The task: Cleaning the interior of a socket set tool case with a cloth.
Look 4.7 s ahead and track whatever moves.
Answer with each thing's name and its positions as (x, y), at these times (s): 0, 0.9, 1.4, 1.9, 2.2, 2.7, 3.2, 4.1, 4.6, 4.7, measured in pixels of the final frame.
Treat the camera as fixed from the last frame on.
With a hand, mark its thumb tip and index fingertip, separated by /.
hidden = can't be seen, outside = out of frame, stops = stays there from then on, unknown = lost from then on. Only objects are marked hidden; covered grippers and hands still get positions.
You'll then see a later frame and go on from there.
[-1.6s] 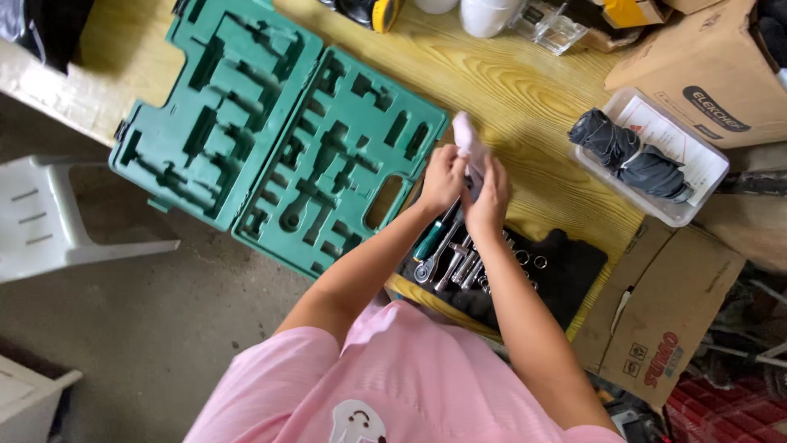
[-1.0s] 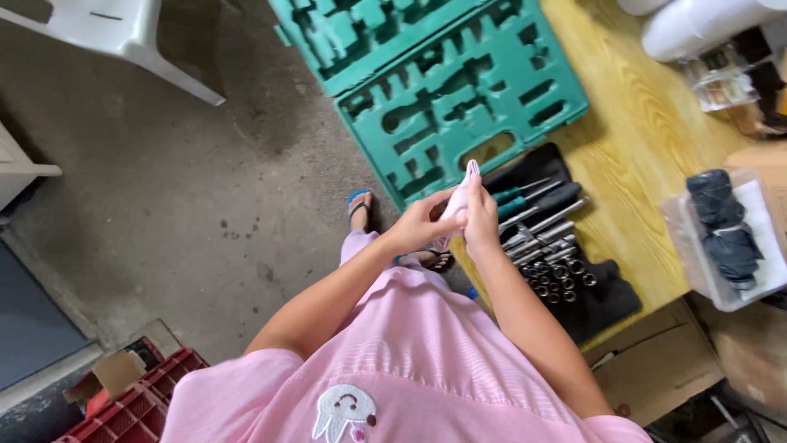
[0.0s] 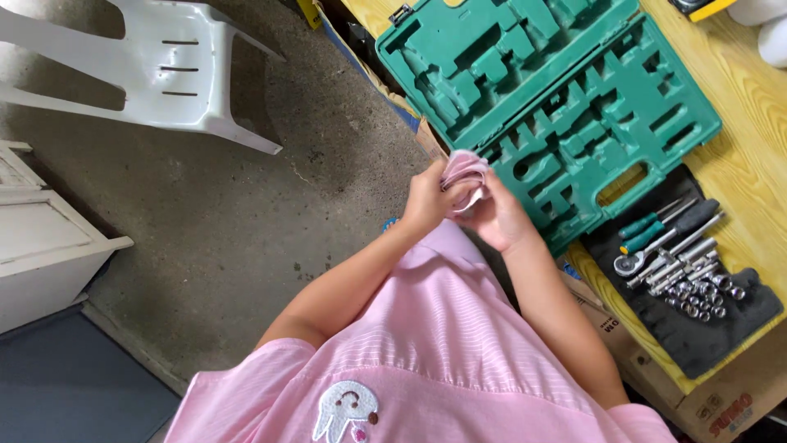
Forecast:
small pale pink cloth: (465, 176) (450, 110) (375, 78) (398, 69) (406, 52) (368, 74) (360, 82) (374, 74) (374, 103) (385, 93)
left hand: (472, 184)/(454, 177) (372, 98)/(355, 90) (371, 98)/(377, 95) (369, 96)/(371, 94) (369, 94)/(372, 92) (372, 100)/(370, 93) (367, 102)/(368, 89) (371, 104)/(369, 90) (371, 110)/(372, 97) (370, 111)/(374, 99)
right hand: (490, 171)/(467, 170) (443, 116)/(460, 105) (375, 97)/(365, 81) (394, 91)/(383, 77) (399, 64)/(391, 57) (375, 84)/(360, 63) (356, 84)/(359, 79) (364, 72)/(376, 67) (380, 110)/(371, 93) (387, 102)/(375, 82)

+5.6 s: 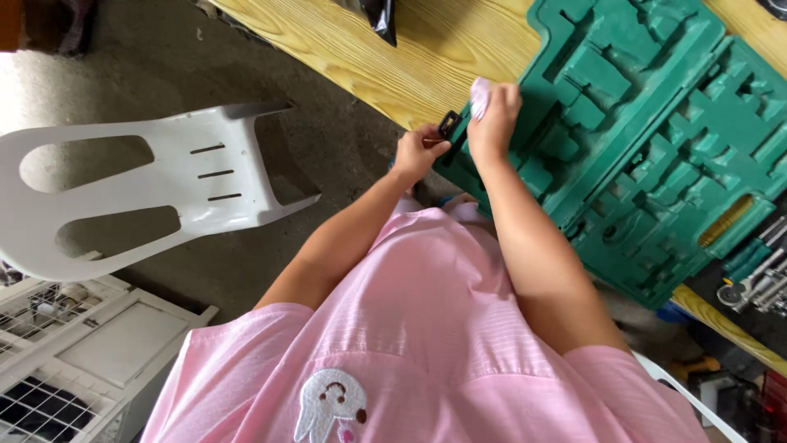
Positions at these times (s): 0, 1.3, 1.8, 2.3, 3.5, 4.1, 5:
small pale pink cloth: (480, 97) (472, 117) (502, 113) (464, 139) (451, 173) (518, 124) (512, 118)
right hand: (483, 105)/(488, 87) (473, 117)/(474, 104) (488, 111)/(503, 100) (462, 143)/(468, 134) (446, 172)/(440, 163) (522, 113)/(525, 117) (516, 124)/(521, 111)

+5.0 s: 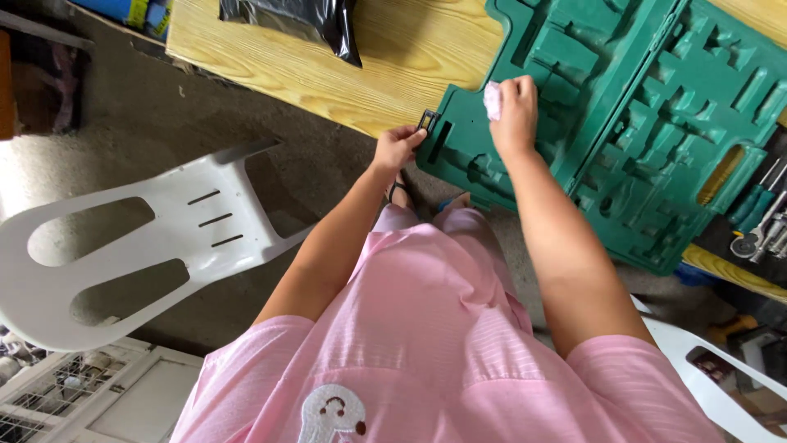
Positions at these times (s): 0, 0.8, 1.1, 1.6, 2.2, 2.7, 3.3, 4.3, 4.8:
small pale pink cloth: (493, 101) (473, 120) (504, 69) (528, 16) (533, 1) outside (510, 15) outside outside
left hand: (424, 130)/(423, 133) (418, 129)/(420, 130) (422, 131)/(421, 131) (507, 104)/(506, 66) (504, 114)/(512, 76) (503, 116)/(511, 79) (503, 114)/(511, 77) (491, 11)/outside (489, 1)/(496, 3)
right hand: (498, 106)/(500, 92) (480, 114)/(477, 108) (513, 68)/(510, 53) (518, 47)/(523, 11) (527, 13)/outside outside (520, 16)/outside outside outside

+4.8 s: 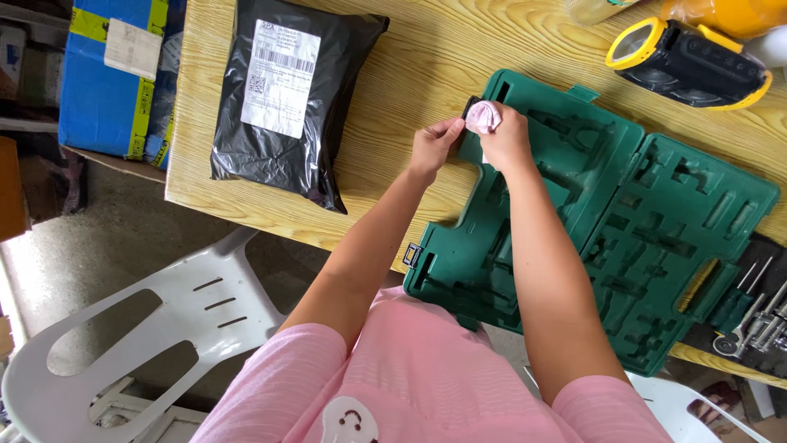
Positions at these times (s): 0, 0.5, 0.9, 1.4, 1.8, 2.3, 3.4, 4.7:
small pale pink cloth: (483, 118) (481, 115) (483, 115) (472, 114) (484, 100) (476, 97) (500, 113) (484, 133)
right hand: (471, 120)/(480, 106) (473, 121)/(477, 107) (482, 117)/(479, 102) (470, 115)/(470, 104) (485, 105)/(476, 94) (481, 100)/(483, 91) (489, 112)/(500, 109) (485, 137)/(480, 124)

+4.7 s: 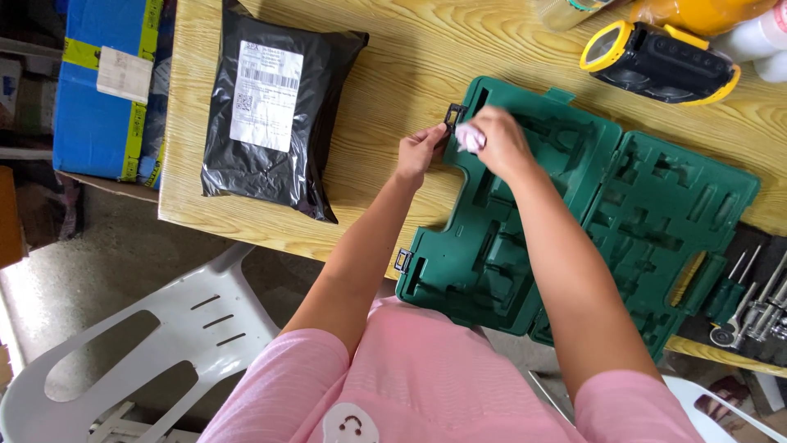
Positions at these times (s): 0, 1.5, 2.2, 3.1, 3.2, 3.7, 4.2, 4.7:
small pale pink cloth: (470, 137) (528, 108) (475, 171) (487, 184) (528, 172) (530, 127) (493, 117) (521, 126)
left hand: (441, 125)/(447, 127) (438, 126)/(442, 129) (438, 131)/(443, 132) (454, 151)/(430, 133) (460, 152)/(443, 120) (460, 150)/(467, 119) stops
right hand: (471, 141)/(465, 128) (524, 114)/(535, 93) (459, 191)/(460, 159) (486, 199)/(489, 182) (514, 192)/(527, 166) (526, 133)/(524, 121) (495, 118)/(496, 111) (534, 112)/(528, 116)

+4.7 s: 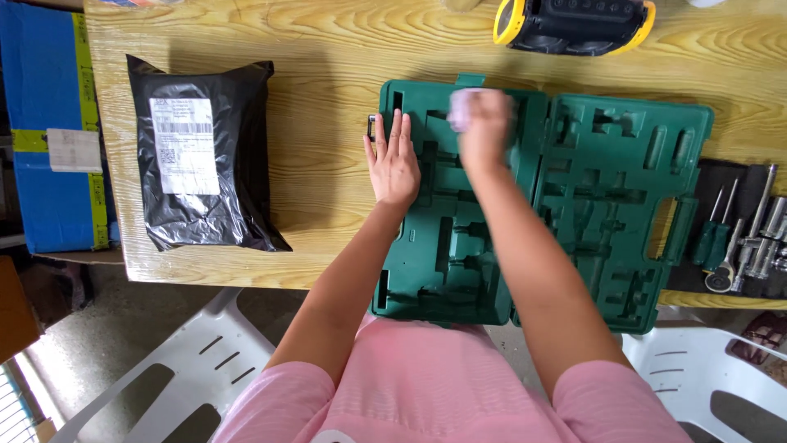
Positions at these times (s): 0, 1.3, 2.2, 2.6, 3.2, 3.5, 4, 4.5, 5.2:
small pale pink cloth: (464, 110) (515, 158) (507, 162) (461, 160) (459, 172) (526, 126) (496, 229) (502, 201) (518, 238)
left hand: (410, 145)/(406, 113) (411, 144)/(408, 115) (420, 152)/(415, 124) (417, 149)/(414, 121) (419, 148)/(417, 122) (418, 151)/(417, 124) (424, 168)/(415, 140) (430, 193)/(421, 163) (429, 225)/(418, 196)
right hand: (472, 93)/(469, 98) (524, 160)/(530, 157) (502, 173)/(513, 148) (455, 169)/(450, 155) (444, 164)/(439, 165) (532, 123)/(536, 127) (496, 227)/(501, 218) (499, 205)/(498, 192) (514, 248)/(521, 232)

